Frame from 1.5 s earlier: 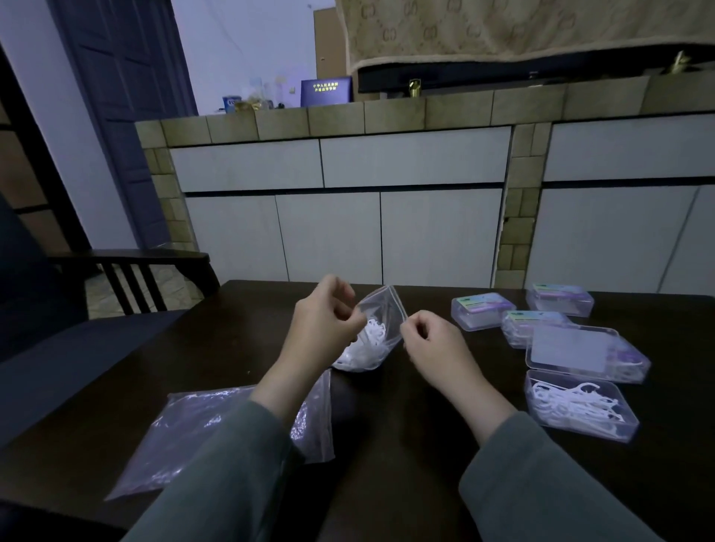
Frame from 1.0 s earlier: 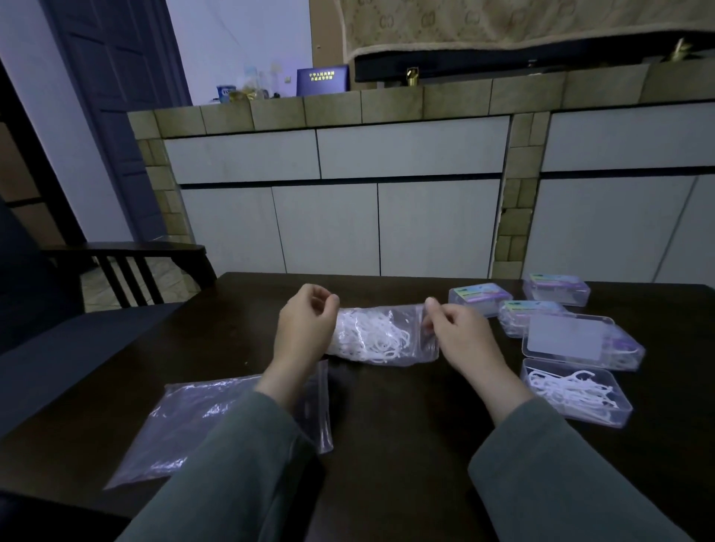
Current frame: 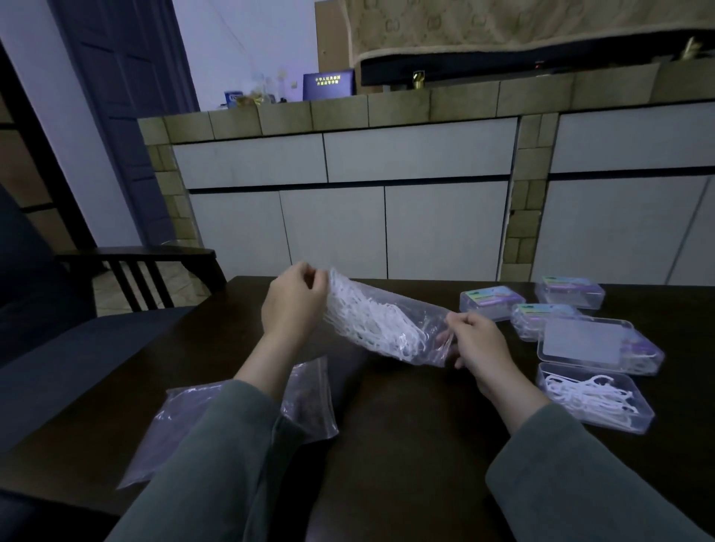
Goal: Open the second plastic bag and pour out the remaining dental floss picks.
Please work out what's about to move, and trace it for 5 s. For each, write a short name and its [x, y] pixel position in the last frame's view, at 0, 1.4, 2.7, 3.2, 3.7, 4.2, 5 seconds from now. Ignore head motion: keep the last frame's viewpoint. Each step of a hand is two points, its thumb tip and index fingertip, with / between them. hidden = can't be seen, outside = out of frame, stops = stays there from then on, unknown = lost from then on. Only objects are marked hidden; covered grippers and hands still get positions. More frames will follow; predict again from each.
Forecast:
clear zip plastic bag: [385, 324] [324, 344] [321, 315] [314, 308] [300, 338] [288, 348] [288, 348]
heap of white floss picks: [375, 324] [326, 363] [333, 353] [321, 359] [395, 379] [340, 385] [401, 381]
left hand: [322, 266]/[321, 280] [285, 310]/[281, 301] [284, 256]/[275, 257] [277, 234]/[268, 237] [277, 262]/[275, 262] [282, 333]/[268, 323] [272, 322]/[263, 314]
right hand: [451, 313]/[440, 321] [391, 349]/[390, 339] [366, 323]/[364, 335] [385, 328]/[366, 319] [323, 359]/[328, 331] [347, 365]/[358, 339] [313, 372]/[319, 355]

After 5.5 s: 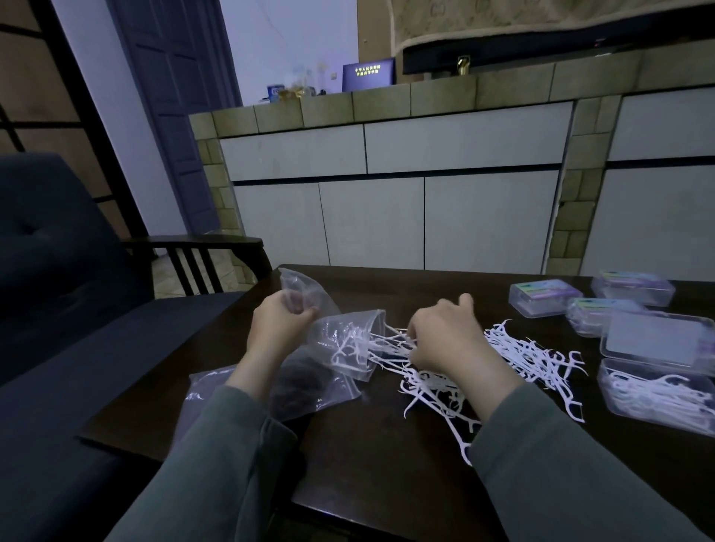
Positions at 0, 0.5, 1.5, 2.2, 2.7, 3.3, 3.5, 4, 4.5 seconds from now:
clear zip plastic bag: [335, 331] [334, 330] [331, 330] [328, 321] [364, 295] [380, 302] [377, 304] [293, 354] [283, 368]
heap of white floss picks: [492, 367] [477, 375] stops
left hand: [314, 304]/[310, 301] [313, 304]/[308, 300] [306, 304]/[301, 301] [303, 294]/[299, 296] [343, 270]/[334, 278] [318, 267]/[323, 277] [323, 277]/[311, 282] [238, 334]/[243, 319] [277, 354]/[265, 332]
right hand: [406, 340]/[405, 329] [355, 355]/[364, 348] [371, 352]/[362, 353] [364, 351]/[367, 351] [391, 273]/[411, 272] [448, 266]/[433, 285] [440, 266]/[427, 282] [333, 313]/[347, 291] [291, 367]/[293, 346]

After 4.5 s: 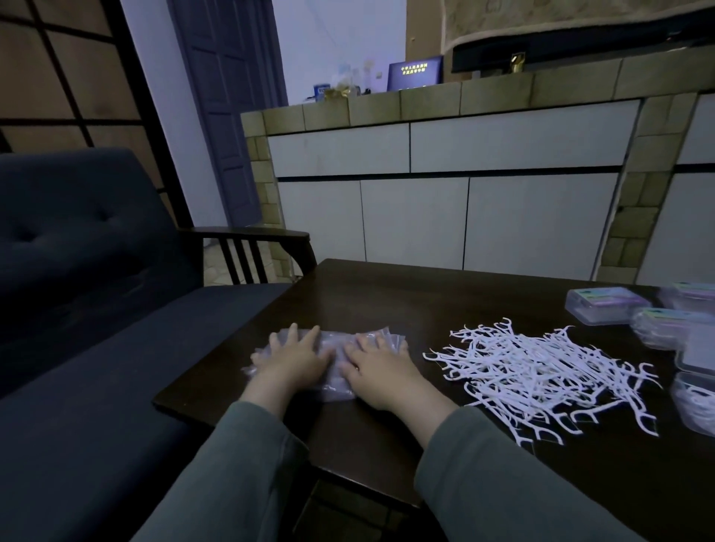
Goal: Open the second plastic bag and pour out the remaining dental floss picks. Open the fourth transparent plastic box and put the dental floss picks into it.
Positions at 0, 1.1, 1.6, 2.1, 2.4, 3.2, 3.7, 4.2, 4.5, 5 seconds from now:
clear zip plastic bag: [333, 358] [308, 349] stops
small bunch of white floss picks: hidden hidden hidden hidden [565, 330] [585, 304] [636, 276] outside outside outside
small bunch of white floss picks: hidden hidden hidden hidden [511, 333] [530, 318] [565, 299] [683, 299] [703, 298] outside
left hand: [331, 343]/[317, 322] [452, 316]/[456, 315] [501, 361]/[550, 352] [522, 351]/[530, 352] [515, 339]/[526, 339] [526, 321]/[538, 320] [545, 302]/[559, 297] [661, 302]/[673, 298] [680, 302]/[686, 298] [696, 332]/[704, 329]
right hand: [345, 357]/[345, 336] [480, 325]/[481, 317] [574, 363]/[597, 355] [569, 348]/[574, 336] [567, 327]/[574, 321] [570, 305]/[577, 311] [629, 283]/[622, 276] outside outside outside

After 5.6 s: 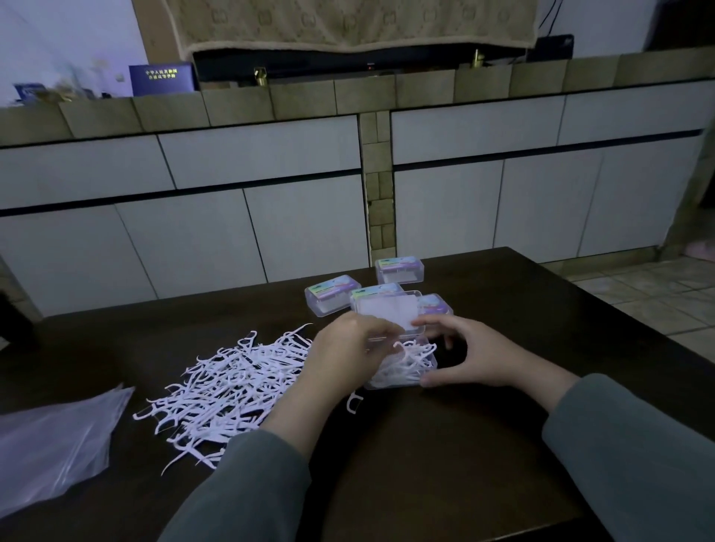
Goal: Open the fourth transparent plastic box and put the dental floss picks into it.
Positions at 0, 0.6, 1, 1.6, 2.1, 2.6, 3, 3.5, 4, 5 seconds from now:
left hand: [398, 339]/[404, 324] [384, 341]/[389, 335] [420, 349]/[430, 342] [423, 353]/[435, 348] [430, 350]/[432, 334] [382, 318]/[381, 317] [401, 363]/[396, 355] [373, 335]/[385, 324] [378, 332]/[385, 328] [370, 333]/[367, 333]

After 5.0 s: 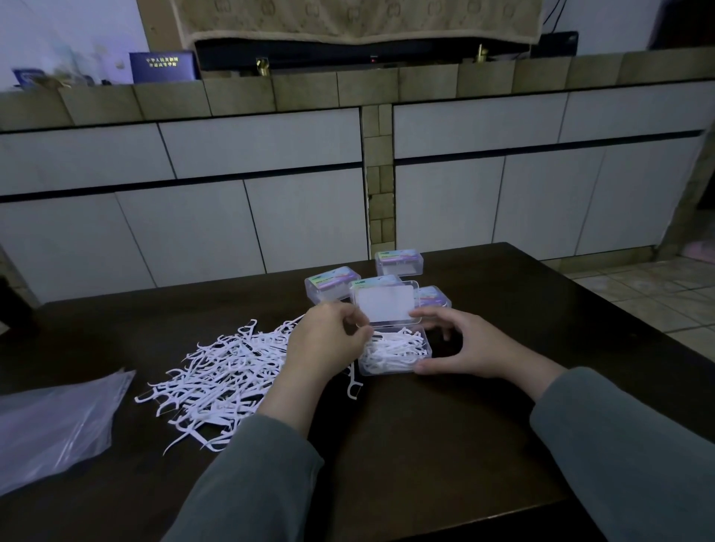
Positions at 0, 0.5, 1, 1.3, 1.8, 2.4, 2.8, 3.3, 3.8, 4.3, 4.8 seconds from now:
small bunch of white floss picks: hidden hidden hidden hidden hidden hidden [302, 338] [318, 313] [320, 292] [382, 306] [387, 340]
small bunch of white floss picks: hidden hidden hidden hidden hidden hidden [277, 334] [278, 318] [283, 304] [330, 309] [329, 310]
left hand: [370, 322]/[366, 322] [389, 328]/[388, 323] [353, 308]/[355, 310] [280, 340]/[285, 332] [273, 334]/[273, 318] [283, 346]/[285, 334] [278, 334]/[280, 328] [264, 318]/[264, 313] [266, 306]/[267, 303] [311, 313]/[311, 309] [313, 316]/[312, 314]
right hand: [413, 368]/[407, 311] [414, 367]/[408, 310] [401, 364]/[408, 311] [357, 360]/[338, 344] [328, 345]/[338, 339] [306, 356]/[316, 343] [302, 336]/[310, 334] [306, 321]/[311, 318] [310, 302]/[309, 304] [376, 303]/[373, 299] [379, 339]/[379, 317]

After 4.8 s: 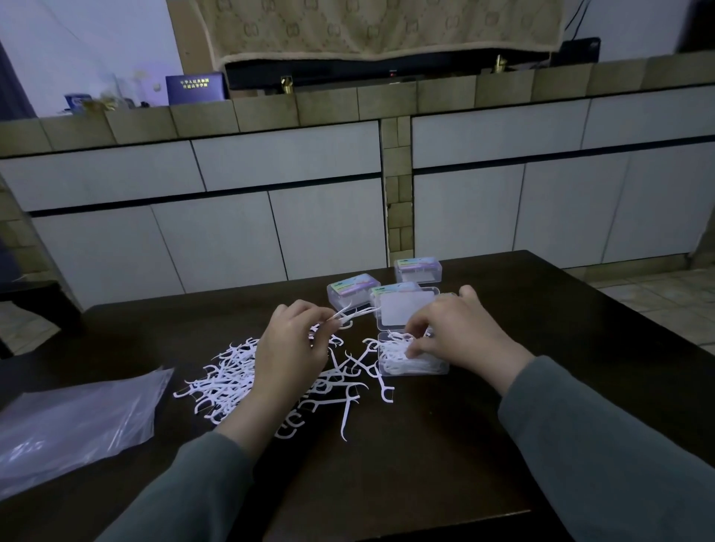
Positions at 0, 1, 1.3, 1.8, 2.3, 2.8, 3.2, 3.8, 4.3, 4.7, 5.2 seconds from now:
small bunch of white floss picks: [351, 314] [405, 337] [404, 341] [431, 339] hidden hidden hidden hidden hidden hidden hidden
left hand: [336, 320]/[335, 318] [393, 327]/[396, 314] [377, 333]/[379, 334] [426, 336]/[433, 320] [418, 342]/[424, 336] [426, 357]/[431, 350] [389, 342]/[391, 337] [371, 364]/[381, 359] [342, 410]/[348, 406] [326, 400]/[333, 380] [327, 372]/[329, 372]
right hand: [399, 343]/[398, 322] [433, 372]/[432, 317] [433, 373]/[432, 319] [435, 373]/[431, 320] [436, 372]/[433, 320] [436, 373]/[432, 320] [435, 373]/[433, 319] [412, 359]/[416, 330] [368, 390]/[380, 375] [367, 383]/[369, 373] [372, 378]/[369, 384]

